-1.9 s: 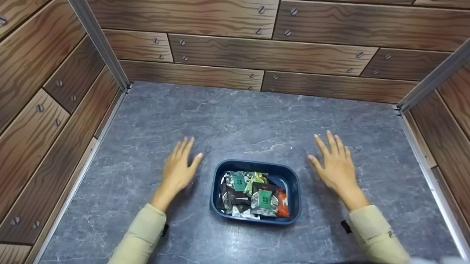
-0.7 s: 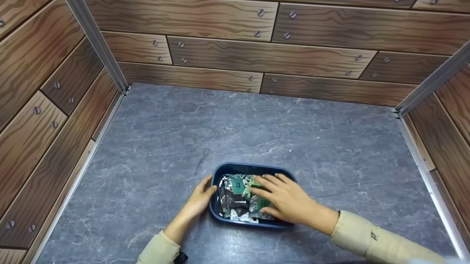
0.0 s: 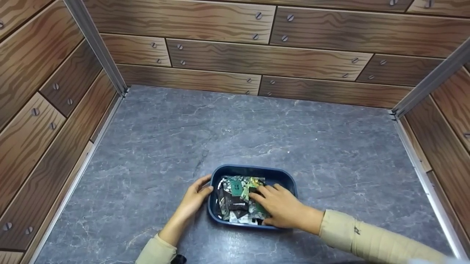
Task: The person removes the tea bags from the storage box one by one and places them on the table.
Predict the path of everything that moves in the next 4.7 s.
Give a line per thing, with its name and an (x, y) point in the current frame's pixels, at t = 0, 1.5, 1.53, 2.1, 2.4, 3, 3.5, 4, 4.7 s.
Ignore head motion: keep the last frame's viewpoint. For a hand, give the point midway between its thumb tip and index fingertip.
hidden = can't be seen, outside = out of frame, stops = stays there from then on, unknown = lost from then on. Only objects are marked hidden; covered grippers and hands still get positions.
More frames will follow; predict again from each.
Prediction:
black tea bag with green label: (258, 206) (255, 200) (255, 199) (252, 165) (259, 144) (271, 129) (273, 128) (272, 127) hidden
right hand: (261, 210) (258, 203) (257, 202) (256, 170) (262, 150) (274, 133) (277, 132) (277, 132) (271, 130)

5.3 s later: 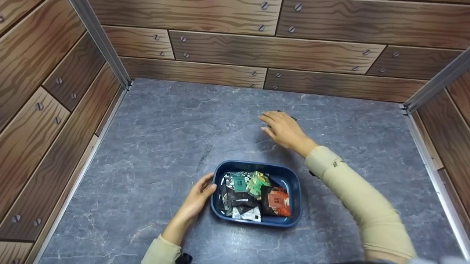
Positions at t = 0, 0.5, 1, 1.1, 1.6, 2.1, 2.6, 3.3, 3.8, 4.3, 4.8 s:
red-orange and black tea bag: (277, 202) (277, 202) (277, 202) (277, 202) (280, 212) (278, 210) (275, 208) (274, 195) (290, 157) (309, 128) (321, 118)
right hand: (266, 127) (256, 155) (258, 187) (260, 193) (272, 207) (272, 204) (278, 206) (281, 189) (298, 158) (317, 125) (336, 117)

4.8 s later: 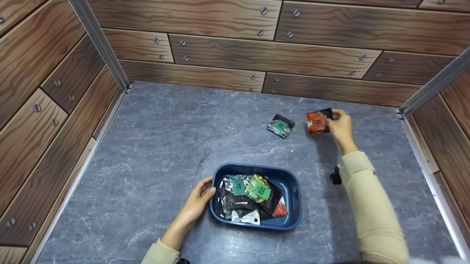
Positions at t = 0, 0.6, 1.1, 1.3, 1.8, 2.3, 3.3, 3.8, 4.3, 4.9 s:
red-orange and black tea bag: (319, 122) (314, 129) stops
white-flowered tea bag with teal label: (239, 186) (239, 186) (239, 186) (239, 186) (239, 186) (239, 186) (235, 187) (229, 187) hidden hidden
right hand: (333, 120) (328, 131) (329, 133) (330, 132) (312, 123) (285, 142) (241, 190) (243, 197) (240, 198) (247, 188)

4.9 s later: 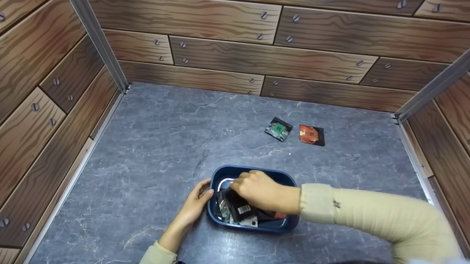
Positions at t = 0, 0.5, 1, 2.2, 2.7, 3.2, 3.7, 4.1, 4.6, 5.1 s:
white-flowered tea bag with teal label: hidden (259, 164) (306, 145) (339, 134) (340, 134) (339, 133) (342, 135) stops
right hand: (245, 190) (277, 163) (321, 145) (352, 141) (344, 148) (340, 145) (333, 144) (320, 148) (294, 163) (274, 183)

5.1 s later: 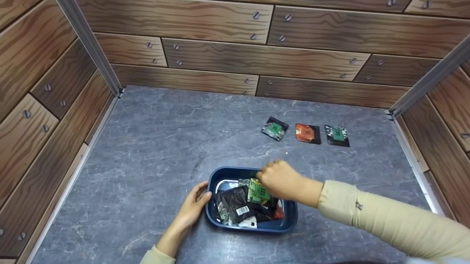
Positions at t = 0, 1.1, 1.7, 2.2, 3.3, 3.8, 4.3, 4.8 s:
yellow-green patterned tea bag: (258, 191) (253, 187) (257, 185) (262, 183) (333, 151) (356, 146) (359, 145) (357, 143)
right hand: (272, 183) (264, 195) (269, 193) (275, 183) (344, 153) (365, 149) stops

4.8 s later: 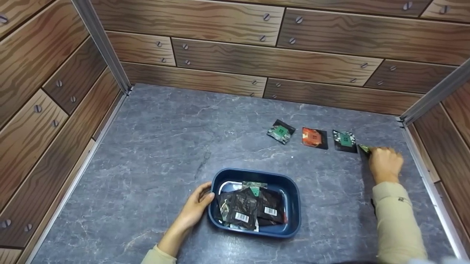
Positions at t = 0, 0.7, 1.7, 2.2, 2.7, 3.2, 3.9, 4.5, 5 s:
black tea bag with barcode: (243, 209) (243, 209) (243, 209) (243, 209) (243, 209) (243, 209) (237, 205) (235, 200) (242, 206)
right hand: (376, 156) (372, 160) (341, 153) (307, 167) (279, 184) (256, 208) (249, 218) (243, 220) (243, 200)

